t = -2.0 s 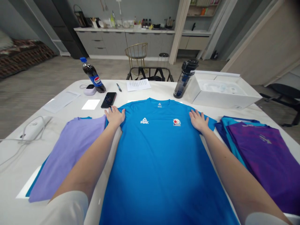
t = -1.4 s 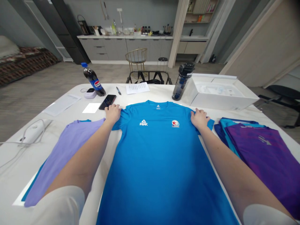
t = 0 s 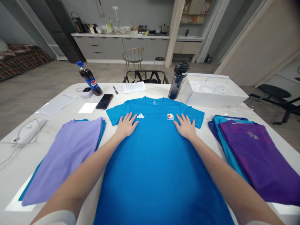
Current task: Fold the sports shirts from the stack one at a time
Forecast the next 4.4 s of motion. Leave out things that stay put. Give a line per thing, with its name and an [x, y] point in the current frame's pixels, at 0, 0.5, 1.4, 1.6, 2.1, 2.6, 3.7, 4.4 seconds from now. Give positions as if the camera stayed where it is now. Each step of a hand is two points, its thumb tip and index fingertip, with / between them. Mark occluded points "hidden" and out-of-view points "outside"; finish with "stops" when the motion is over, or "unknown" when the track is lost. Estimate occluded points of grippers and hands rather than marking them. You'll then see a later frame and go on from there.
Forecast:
blue sports shirt with white logos: [157, 149] [159, 149] [160, 159] [160, 159] [160, 159] [161, 149] [156, 149] [148, 149]
left hand: [138, 122]/[137, 114] [149, 143]/[149, 131] [144, 193]/[149, 174] [143, 208]/[150, 189] [148, 214]/[153, 209] [174, 114]/[176, 115] [155, 97]/[156, 104] [144, 104]/[143, 101]
right hand: [174, 121]/[177, 114] [178, 121]/[181, 115] [172, 199]/[166, 177] [174, 219]/[166, 194] [182, 213]/[179, 212] [200, 116]/[200, 115] [159, 94]/[158, 97] [173, 99]/[170, 98]

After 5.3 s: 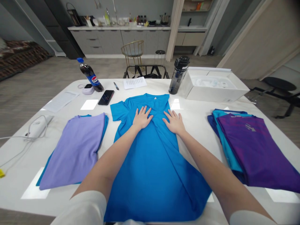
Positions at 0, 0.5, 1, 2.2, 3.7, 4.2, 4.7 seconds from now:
blue sports shirt with white logos: [150, 144] [148, 144] [148, 143] [150, 147] [147, 162] [146, 149] [145, 142]
left hand: [152, 116]/[151, 108] [144, 118]/[145, 116] [143, 109]/[141, 109] [156, 134]/[164, 133] [157, 218]/[156, 209] [146, 190]/[144, 190] [135, 115]/[135, 114]

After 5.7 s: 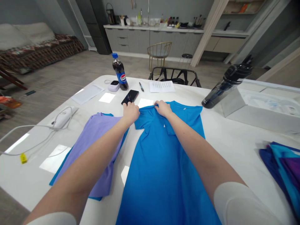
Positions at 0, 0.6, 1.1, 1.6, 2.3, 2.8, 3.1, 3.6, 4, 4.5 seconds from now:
blue sports shirt with white logos: [166, 156] [179, 162] [177, 160] [180, 163] [186, 171] [188, 188] [191, 183] [191, 182] [189, 177] [187, 147]
left hand: [138, 111]/[136, 111] [191, 108]/[191, 110] [174, 108]/[172, 107] [181, 129]/[180, 126] [153, 204]/[146, 197] outside outside outside outside [179, 129]/[176, 130]
right hand: [155, 106]/[154, 105] [191, 104]/[188, 105] [196, 117]/[196, 120] [195, 121]/[196, 118] [169, 180]/[164, 174] [190, 206]/[184, 202] [199, 221]/[189, 211] outside outside [215, 136]/[212, 138]

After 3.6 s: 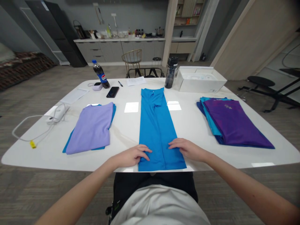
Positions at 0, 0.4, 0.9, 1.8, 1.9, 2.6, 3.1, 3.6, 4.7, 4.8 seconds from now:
blue sports shirt with white logos: [157, 122] [157, 122] [156, 109] [155, 104] [154, 105] [155, 102] [155, 102] [154, 105] [155, 133] [156, 133]
left hand: [137, 158]/[150, 164] [148, 156]/[151, 159] [147, 97]/[146, 100] [151, 91]/[150, 88] [153, 94]/[151, 91] [155, 102]/[152, 98] [153, 113]/[151, 106] [142, 119]/[143, 119] [143, 112]/[140, 111] [143, 112]/[141, 111]
right hand: [178, 147]/[168, 149] [179, 156]/[177, 158] [167, 97]/[168, 100] [158, 89]/[158, 87] [155, 91]/[155, 89] [154, 97]/[154, 94] [158, 111]/[159, 105] [169, 119]/[168, 121] [164, 113]/[166, 112] [166, 113]/[167, 112]

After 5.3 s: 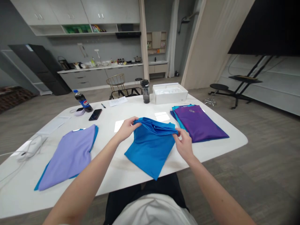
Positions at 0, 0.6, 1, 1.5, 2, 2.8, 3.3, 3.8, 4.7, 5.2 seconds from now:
blue sports shirt with white logos: [152, 144] [209, 119] [199, 129] [201, 123] stops
lavender sports shirt: [71, 155] [71, 155] [71, 155] [71, 155] [77, 151] [115, 134] [145, 133] [143, 135] [137, 139] [134, 138]
left hand: [141, 123]/[141, 123] [194, 96]/[192, 95] [171, 123]/[172, 121] [114, 132]/[115, 130] [70, 145]/[71, 145] [109, 136]/[100, 133] [150, 120]/[147, 116] [152, 118]/[149, 116] [126, 123]/[128, 118] [122, 117]/[120, 116]
right hand: [174, 132]/[173, 130] [235, 87]/[235, 87] [190, 116]/[190, 113] [135, 138]/[135, 139] [87, 143]/[86, 142] [136, 133]/[140, 137] [147, 157]/[152, 159] [150, 164]/[152, 167] [136, 127]/[136, 127] [129, 128]/[129, 128]

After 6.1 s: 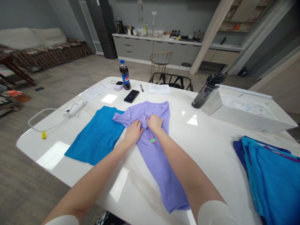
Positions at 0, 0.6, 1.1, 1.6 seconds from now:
lavender sports shirt: [155, 147] [166, 147] [164, 148] [172, 141]
left hand: [143, 129]/[142, 123] [152, 127]/[153, 122] [141, 107]/[142, 107] [155, 111]/[158, 110]
right hand: [148, 117]/[150, 118] [224, 136]/[225, 135] [204, 125]/[204, 125] [206, 118]/[211, 118]

